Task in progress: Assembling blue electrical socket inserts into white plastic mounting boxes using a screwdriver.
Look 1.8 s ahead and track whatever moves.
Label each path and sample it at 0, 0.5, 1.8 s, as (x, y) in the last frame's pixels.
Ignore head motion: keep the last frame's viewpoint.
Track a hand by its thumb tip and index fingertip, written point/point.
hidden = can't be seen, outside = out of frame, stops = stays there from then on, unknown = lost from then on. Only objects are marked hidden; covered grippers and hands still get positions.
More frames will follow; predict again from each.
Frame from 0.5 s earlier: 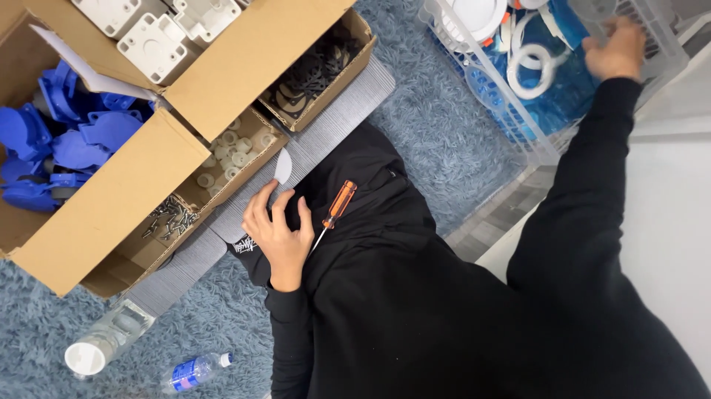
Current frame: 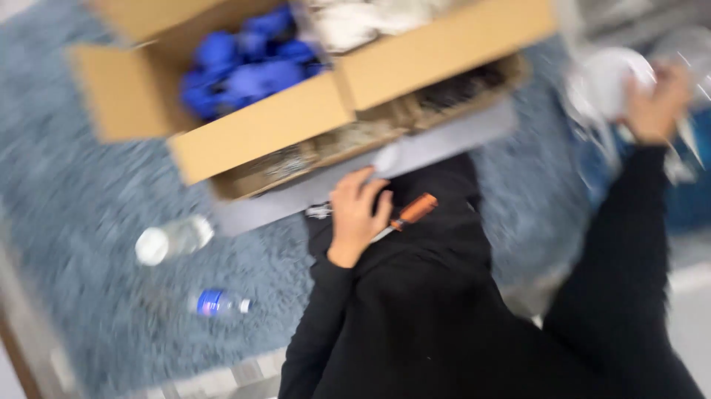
round white plastic downlight fixture: (617, 82) (626, 112) (343, 211)
left hand: (387, 194)/(383, 181) (385, 200)/(379, 186) (357, 242)/(330, 183)
right hand: (634, 78)/(655, 64) (670, 111)/(650, 80) (358, 209)/(346, 176)

